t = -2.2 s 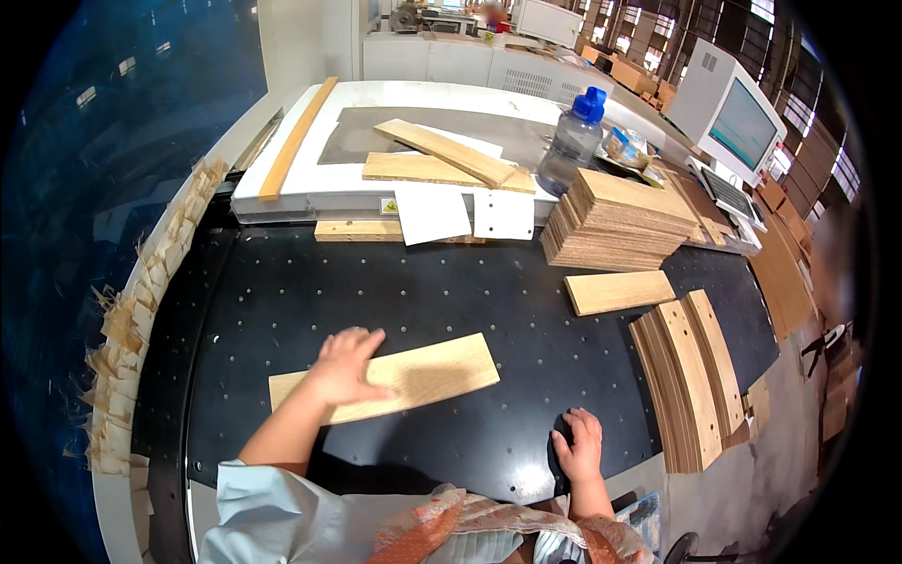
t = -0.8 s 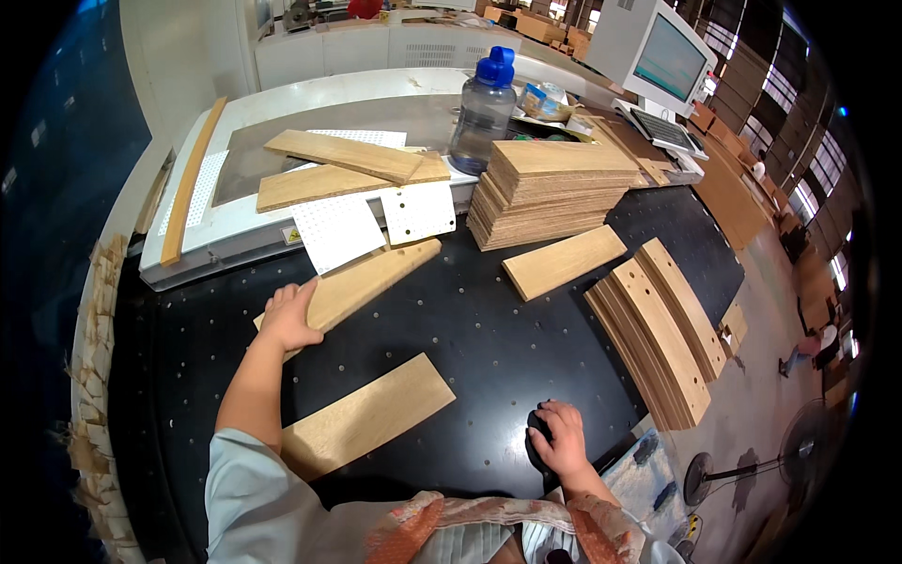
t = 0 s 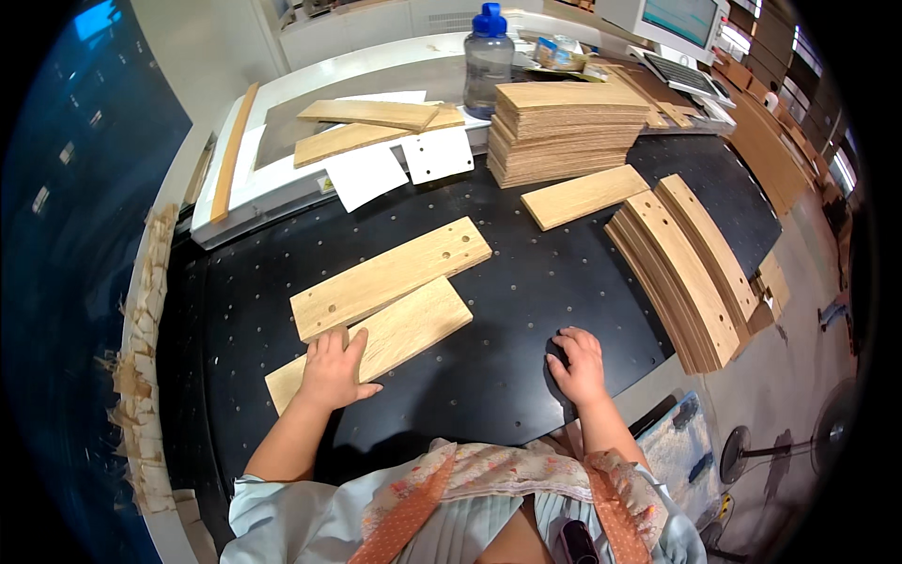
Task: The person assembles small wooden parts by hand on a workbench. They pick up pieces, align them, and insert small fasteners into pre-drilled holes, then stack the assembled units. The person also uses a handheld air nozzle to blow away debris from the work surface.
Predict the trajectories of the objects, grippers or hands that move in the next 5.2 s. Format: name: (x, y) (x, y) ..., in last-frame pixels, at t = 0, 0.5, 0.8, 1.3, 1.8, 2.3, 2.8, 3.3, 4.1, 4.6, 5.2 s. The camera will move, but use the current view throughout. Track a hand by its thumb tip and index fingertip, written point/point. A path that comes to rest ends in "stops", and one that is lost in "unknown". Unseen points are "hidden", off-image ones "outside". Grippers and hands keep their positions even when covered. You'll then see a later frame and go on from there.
plain wooden boards: (378, 343) (321, 308) (273, 277) (246, 252) (243, 243) (240, 244) (246, 243) (246, 238) hidden hidden hidden
wooden board with drilled holes: (392, 276) (392, 276) (392, 276) (392, 276) (392, 276) (392, 276) (392, 276) (392, 276) (499, 344) (525, 370) (513, 348)
left hand: (374, 385)/(363, 329) (314, 352)/(309, 299) (273, 311)/(267, 271) (271, 268)/(252, 257) (270, 231)/(258, 243) (264, 237)/(253, 241) (264, 238)/(255, 242) (281, 243)/(279, 238) (385, 353)/(388, 301) (402, 364)/(405, 313) (401, 345)/(395, 300)
right hand: (552, 358)/(558, 341) (560, 360)/(563, 344) (566, 362)/(567, 349) (570, 349)/(570, 336) (579, 351)/(578, 334) (574, 351)/(575, 336) (571, 353)/(570, 355) (552, 351)/(554, 357) (534, 350)/(538, 340) stops

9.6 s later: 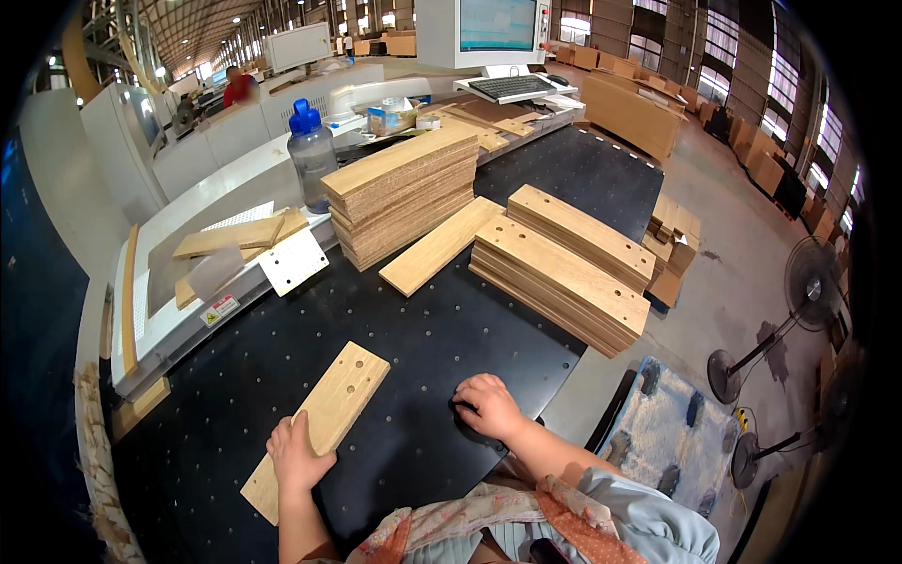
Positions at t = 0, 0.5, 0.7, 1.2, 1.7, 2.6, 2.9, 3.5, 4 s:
wooden board with drilled holes: (323, 423) (344, 430) (349, 439) stops
plain wooden boards: (441, 245) (441, 245) (441, 245) (443, 251) (409, 271) (346, 405) (345, 403) (323, 413) (320, 428)
left hand: (330, 456)/(302, 415) (359, 409)/(332, 357) (394, 328)/(379, 280) (401, 314)/(388, 271) (353, 338)/(340, 293) (300, 495)/(279, 439) (309, 492)/(284, 438) (271, 489)/(257, 455) (256, 495)/(224, 468)
right hand: (461, 410)/(458, 400) (453, 329)/(452, 325) (451, 338)/(450, 335) (452, 338)/(450, 336) (450, 334)/(447, 332) (430, 333)/(430, 320) (406, 336)/(410, 319) (405, 363)/(387, 337) (410, 376)/(399, 346)

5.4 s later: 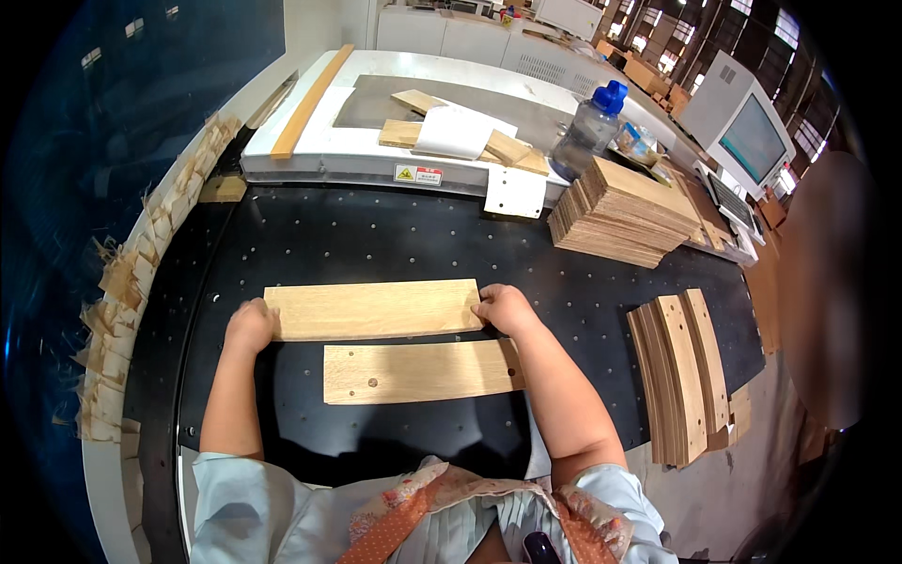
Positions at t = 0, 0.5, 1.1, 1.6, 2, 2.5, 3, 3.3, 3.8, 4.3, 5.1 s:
wooden board with drilled holes: (426, 371) (426, 371) (426, 371) (444, 354) (421, 355) (423, 356) (426, 372) (422, 382) (438, 372) (415, 387) (425, 419)
wooden board with drilled holes: hidden hidden hidden hidden hidden hidden (432, 359) (434, 362) (439, 359) (437, 374) (434, 400)
left hand: (278, 310)/(265, 303) (385, 343)/(393, 285) (394, 360)/(411, 300) (396, 399)/(421, 343) (397, 391)/(428, 349) (380, 400)/(411, 357) (378, 404)/(390, 383) (377, 412)/(389, 394) (382, 407)/(398, 388) (358, 408)/(367, 391) (390, 429)/(382, 419)
right hand: (475, 307)/(482, 297) (552, 340)/(558, 327) (553, 369)/(560, 355) (551, 367)/(557, 352) (453, 356)/(454, 317) (461, 357)/(449, 327) (465, 373)/(462, 362) (461, 382)/(460, 371) (474, 375)/(468, 365) (453, 398)/(447, 374) (475, 417)/(471, 412)

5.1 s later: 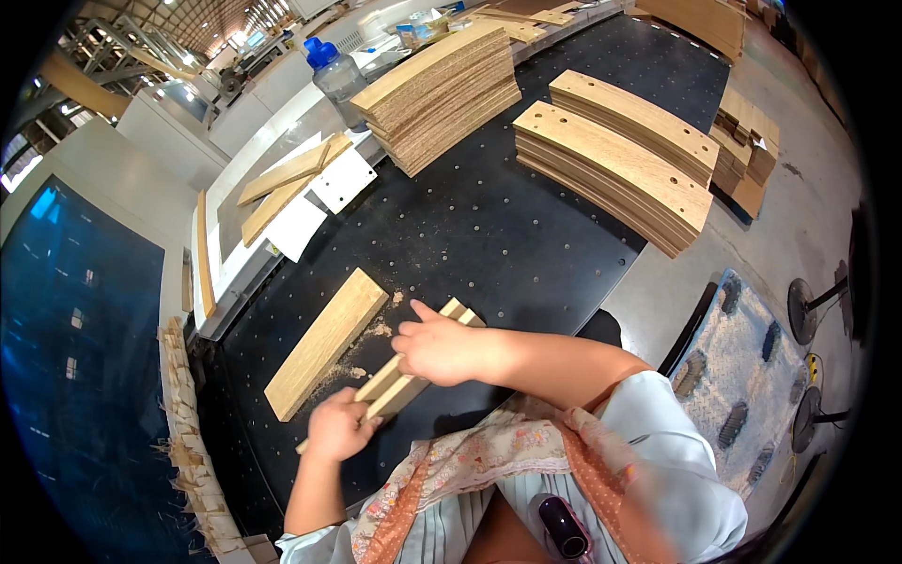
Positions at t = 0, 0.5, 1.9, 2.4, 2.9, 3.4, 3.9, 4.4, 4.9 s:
wooden board with drilled holes: (400, 393) (336, 310) (239, 397) (305, 403) (389, 355) (407, 349) (398, 223) (575, 151) (599, 151)
wooden board with drilled holes: (381, 378) (297, 305) (235, 367) (308, 380) (376, 338) (389, 330) (350, 239) (417, 264) (414, 274)
left hand: (374, 420)/(361, 416) (325, 386)/(313, 375) (289, 396)/(286, 389) (287, 407)/(285, 396) (363, 399)/(350, 387) (384, 392)/(378, 385) (424, 272)/(425, 259) (426, 291)/(416, 269) (427, 304)/(413, 277)
right hand: (419, 368)/(417, 365) (410, 310)/(398, 287) (471, 271)/(476, 246) (471, 278)/(474, 257) (503, 243)/(502, 236) (509, 251)/(509, 244) (462, 349)/(471, 269) (628, 238)/(625, 169) (656, 206)/(647, 150)

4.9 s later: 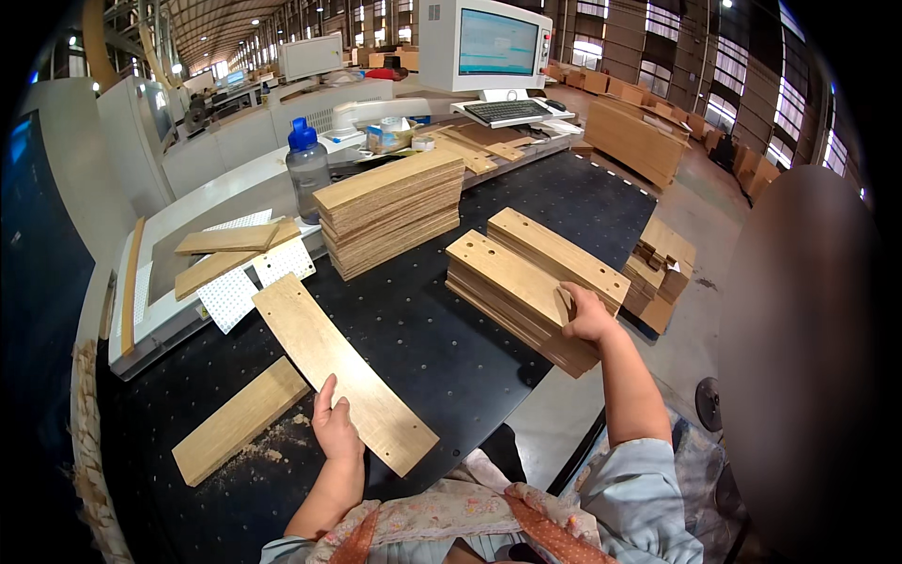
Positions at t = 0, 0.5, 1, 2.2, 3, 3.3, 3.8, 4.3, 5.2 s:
wooden board with drilled holes: (341, 375) (361, 370) (415, 364) (558, 236) (547, 248) (553, 244) (567, 247) stops
left hand: (346, 403)/(336, 376) (367, 399)/(356, 374) (358, 397)/(378, 367) (470, 460)/(473, 412) unknown
right hand: (565, 334)/(563, 286) (567, 333)/(566, 286) (543, 298)/(554, 258) (603, 296)/(611, 251) (597, 288)/(594, 251) (604, 290)/(598, 249) (466, 266)/(444, 235) (342, 311)/(327, 297) (301, 281)/(303, 278)

